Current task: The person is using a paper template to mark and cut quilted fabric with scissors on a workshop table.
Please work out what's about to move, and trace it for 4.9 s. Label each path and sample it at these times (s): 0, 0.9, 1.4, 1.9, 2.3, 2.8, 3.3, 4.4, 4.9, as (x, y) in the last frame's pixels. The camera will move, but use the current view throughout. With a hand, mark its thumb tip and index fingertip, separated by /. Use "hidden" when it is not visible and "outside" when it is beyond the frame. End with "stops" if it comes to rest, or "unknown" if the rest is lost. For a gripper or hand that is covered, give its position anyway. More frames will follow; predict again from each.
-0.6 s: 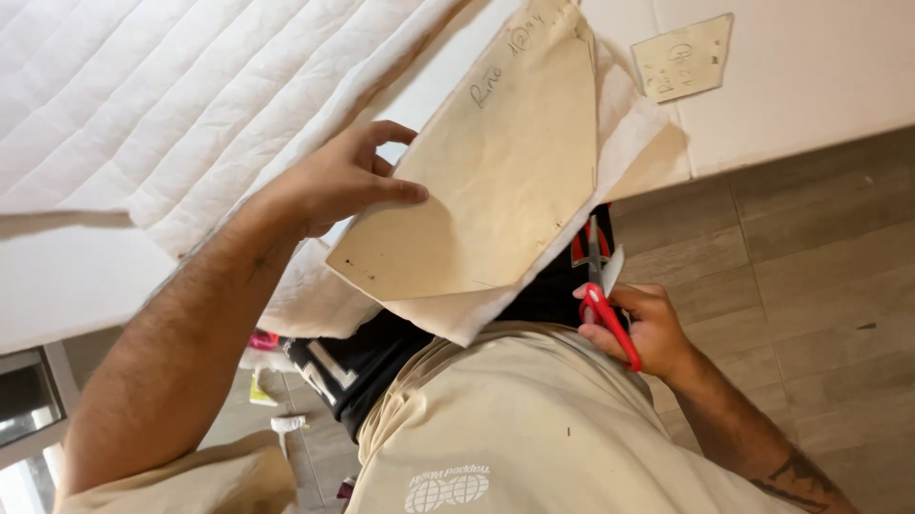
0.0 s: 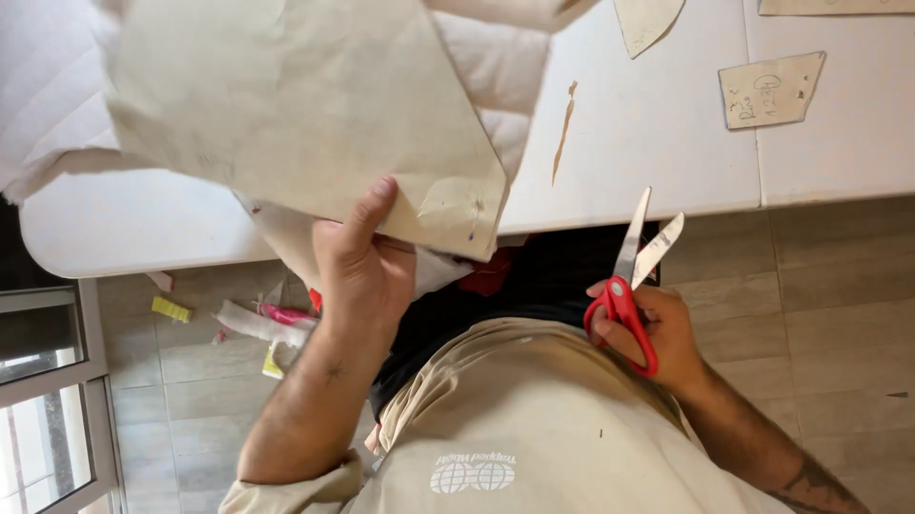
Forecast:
red-handled scissors: (623, 284) (550, 253) (551, 249) (609, 211) (605, 241) (555, 286) (553, 271) (577, 234) (585, 225)
paper template pinned to white quilted fabric: (307, 107) (391, 164) (394, 173) (415, 195) (406, 190) (367, 152) (374, 153) (398, 157) (407, 158)
left hand: (379, 174)/(350, 150) (481, 204)/(449, 203) (491, 208)/(456, 204) (510, 273)/(456, 250) (481, 242)/(446, 231) (453, 232)/(410, 200) (452, 235)/(419, 202) (475, 254)/(459, 230) (480, 259)/(470, 234)
right hand: (592, 325)/(598, 316) (529, 293)/(539, 296) (534, 289)/(536, 290) (551, 250)/(558, 244) (549, 278)/(559, 265) (535, 315)/(546, 312) (534, 300)/(547, 296) (554, 273)/(573, 280) (558, 257)/(571, 265)

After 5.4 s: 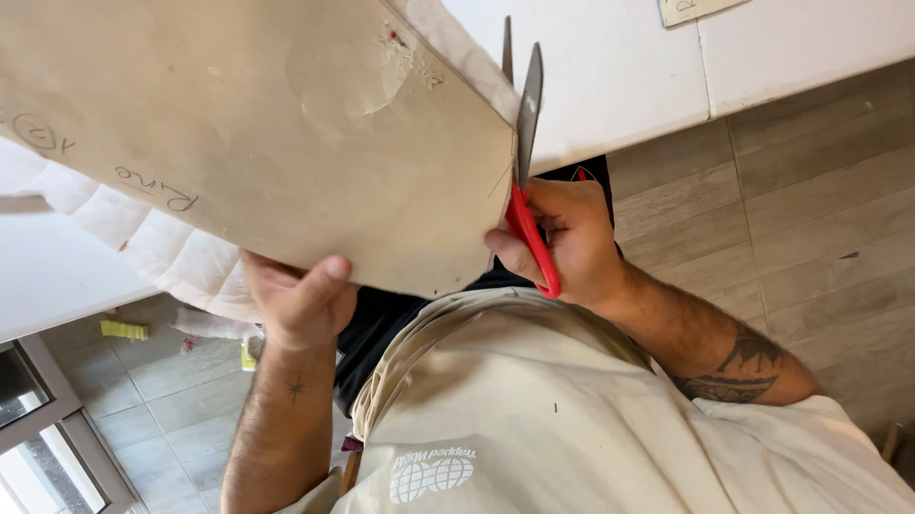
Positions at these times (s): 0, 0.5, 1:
red-handled scissors: (520, 186) (506, 209) (501, 208)
paper template pinned to white quilted fabric: (279, 136) (243, 143) (237, 147)
left hand: (360, 252)/(285, 187) (293, 247)/(206, 182) (284, 248)/(191, 181)
right hand: (492, 231)/(515, 238) (498, 264)/(494, 234) (493, 254)/(499, 242)

